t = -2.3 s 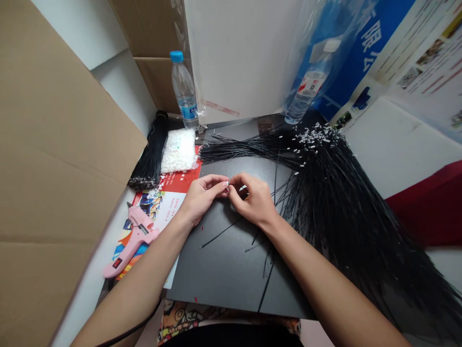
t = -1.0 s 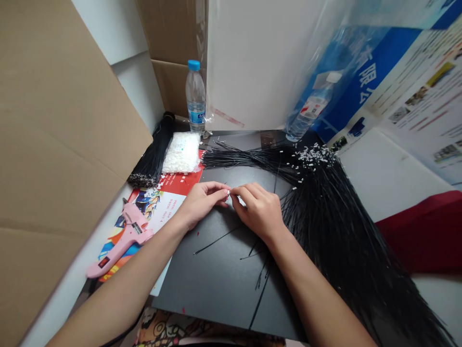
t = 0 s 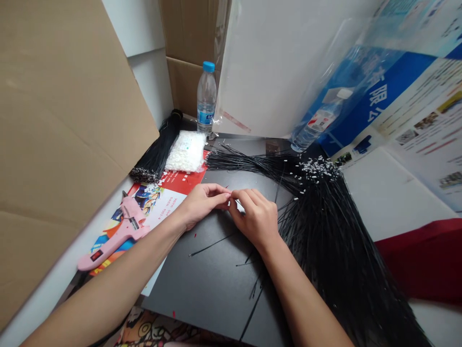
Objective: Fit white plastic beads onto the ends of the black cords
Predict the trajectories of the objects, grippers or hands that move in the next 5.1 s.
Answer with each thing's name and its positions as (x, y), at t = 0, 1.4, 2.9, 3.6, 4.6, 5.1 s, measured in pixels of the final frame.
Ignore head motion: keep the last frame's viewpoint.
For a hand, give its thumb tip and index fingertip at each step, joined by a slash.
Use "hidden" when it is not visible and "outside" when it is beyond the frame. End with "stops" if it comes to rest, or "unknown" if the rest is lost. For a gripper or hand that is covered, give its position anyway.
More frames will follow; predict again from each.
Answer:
left hand: (236, 198)/(232, 197) (232, 194)/(234, 194) (196, 173)/(206, 174) (184, 174)/(190, 172) (191, 174)/(195, 178) (207, 178)/(210, 180)

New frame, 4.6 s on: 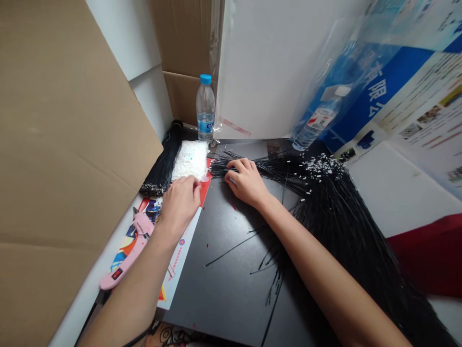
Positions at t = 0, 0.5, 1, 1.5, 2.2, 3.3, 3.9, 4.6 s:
thin black cord: hidden (226, 176) (251, 179) (251, 184) (259, 187) (269, 189) stops
left hand: (197, 186)/(201, 189) (214, 189)/(217, 190) (231, 193)/(228, 188) (238, 200)/(233, 196) (240, 202)/(235, 194) (239, 202)/(233, 197) stops
right hand: (227, 178)/(225, 181) (222, 182)/(222, 184) (253, 178)/(249, 176) (240, 203)/(237, 206) (247, 201)/(240, 204) (239, 204)/(238, 203) stops

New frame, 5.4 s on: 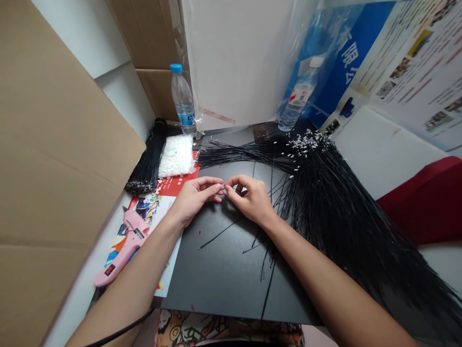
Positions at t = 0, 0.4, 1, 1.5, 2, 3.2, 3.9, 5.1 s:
left hand: (224, 186)/(223, 183) (220, 183)/(219, 181) (225, 185)/(219, 185) (228, 189)/(224, 188) (229, 190)/(225, 189) (229, 187)/(224, 185) (230, 188)/(224, 187) (171, 179)/(176, 176)

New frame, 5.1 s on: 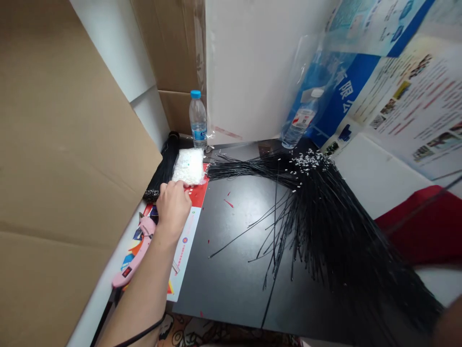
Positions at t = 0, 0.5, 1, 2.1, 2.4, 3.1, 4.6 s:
thin black cord: hidden hidden hidden (235, 176) (245, 178) (254, 180) (255, 182)
left hand: (184, 189)/(187, 187) (194, 190)/(199, 183) (195, 187)/(199, 185) (190, 190)/(195, 191) (209, 189)/(213, 191) (232, 191)/(228, 191) (233, 196)/(231, 193)

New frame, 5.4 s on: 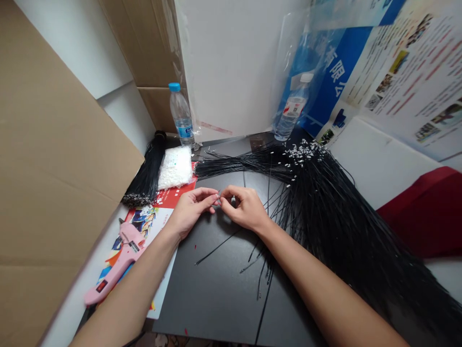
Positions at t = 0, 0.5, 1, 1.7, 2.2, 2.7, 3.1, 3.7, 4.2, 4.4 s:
left hand: (220, 198)/(217, 196) (222, 201)/(218, 199) (220, 206)/(221, 204) (218, 195)/(213, 198) (220, 197)/(216, 200) stops

